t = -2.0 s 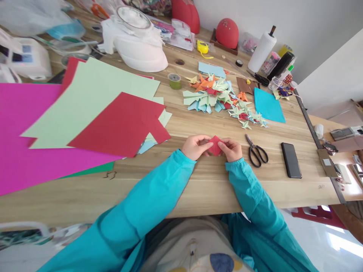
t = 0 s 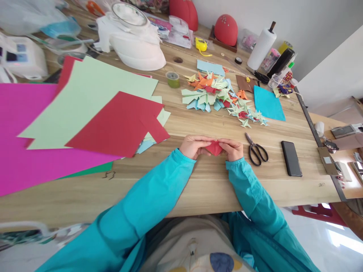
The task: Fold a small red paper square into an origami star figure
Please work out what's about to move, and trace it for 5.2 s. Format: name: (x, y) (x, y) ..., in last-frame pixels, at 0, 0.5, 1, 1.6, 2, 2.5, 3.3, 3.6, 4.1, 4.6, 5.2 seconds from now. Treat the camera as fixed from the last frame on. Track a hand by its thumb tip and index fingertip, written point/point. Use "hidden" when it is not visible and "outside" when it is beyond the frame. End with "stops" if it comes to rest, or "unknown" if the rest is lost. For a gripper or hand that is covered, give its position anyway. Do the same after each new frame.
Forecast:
small red folded paper square: (214, 148) (214, 149) (213, 148) (214, 150) (215, 154) (214, 156) (215, 170) (215, 169) (217, 160) (215, 156) (219, 147)
left hand: (214, 143)/(214, 139) (217, 142)/(216, 142) (218, 146)/(214, 142) (217, 144)/(215, 145) (218, 148)/(215, 150) (216, 148)/(212, 154) (219, 161)/(207, 166) (218, 161)/(203, 163) (215, 153)/(209, 158) (214, 148)/(209, 152) (221, 153)/(218, 145)
right hand: (219, 143)/(218, 141) (218, 143)/(216, 141) (217, 142)/(216, 144) (218, 142)/(217, 145) (215, 145)/(217, 148) (218, 146)/(220, 151) (214, 160)/(224, 170) (216, 160)/(226, 169) (218, 148)/(223, 162) (216, 147)/(217, 156) (225, 136)/(217, 151)

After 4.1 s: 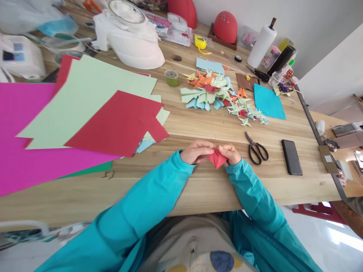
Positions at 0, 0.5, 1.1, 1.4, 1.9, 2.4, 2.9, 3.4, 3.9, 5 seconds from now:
small red folded paper square: (217, 159) (214, 155) (219, 146) (216, 145) (215, 141) (213, 150) (214, 145) (213, 149) (215, 147) (217, 137)
left hand: (215, 152)/(209, 157) (214, 147)/(209, 151) (221, 152)/(218, 144) (220, 151)/(218, 143) (218, 144)/(214, 139) (217, 145)/(215, 140) (215, 141)/(214, 134) stops
right hand: (218, 147)/(223, 161) (215, 146)/(217, 155) (224, 135)/(217, 150) (219, 139)/(216, 150) (221, 138)/(219, 150) (215, 143)/(216, 146) (218, 140)/(219, 140) (217, 144)/(217, 142) (219, 142)/(220, 140) (217, 144)/(216, 136)

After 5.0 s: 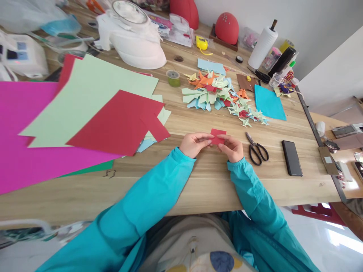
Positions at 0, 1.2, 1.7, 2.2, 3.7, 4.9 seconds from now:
left hand: (215, 141)/(214, 137) (217, 144)/(215, 141) (217, 145)/(213, 145) (218, 144)/(212, 145) (219, 142)/(216, 145) (218, 143)/(216, 147)
right hand: (218, 144)/(217, 136) (219, 141)/(220, 141) (219, 140)/(225, 141) (219, 139)/(225, 142) (221, 137)/(225, 139) (222, 137)/(220, 141)

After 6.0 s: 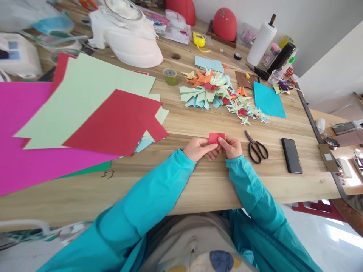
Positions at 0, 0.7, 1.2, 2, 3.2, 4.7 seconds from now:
left hand: (220, 145)/(218, 149) (219, 144)/(217, 149) (219, 145)/(216, 151) (213, 143)/(212, 148) (216, 142)/(212, 146) (215, 138)/(213, 145)

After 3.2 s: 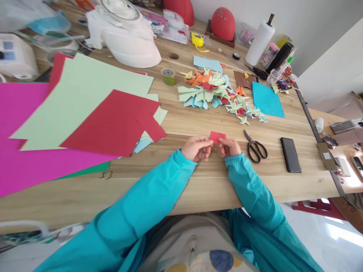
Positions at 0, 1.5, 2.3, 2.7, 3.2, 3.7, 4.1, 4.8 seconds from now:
small red folded paper square: (217, 138) (215, 136) (219, 137) (216, 136) (213, 137) (210, 139) (209, 139) (214, 140)
right hand: (219, 138)/(220, 146) (218, 137)/(218, 145) (217, 137)/(216, 143) (220, 134)/(217, 142) (220, 137)/(218, 135) (216, 140)/(215, 139) (216, 141)/(214, 139) (215, 145)/(217, 128)

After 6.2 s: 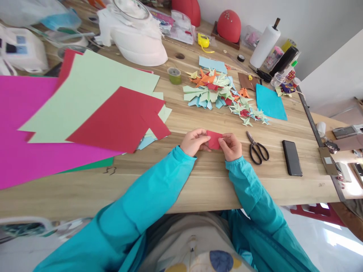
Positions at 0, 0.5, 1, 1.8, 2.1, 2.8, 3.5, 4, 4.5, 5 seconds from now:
small red folded paper square: (214, 140) (212, 143) (210, 145) (210, 147) (210, 147) (211, 147) (211, 147) (211, 148) (211, 148) (211, 152)
left hand: (214, 137)/(209, 137) (212, 135)/(212, 135) (215, 136)/(214, 138) (216, 138)/(215, 139) (216, 138)/(215, 139) (217, 139)/(215, 141) (217, 141)/(215, 141) (218, 141)/(214, 145) stops
right hand: (218, 139)/(221, 138) (214, 145)/(215, 138) (215, 145)/(211, 139) (213, 145)/(212, 147) (213, 145)/(213, 147) (213, 145)/(213, 147) (213, 144)/(214, 148) (212, 146)/(215, 150) stops

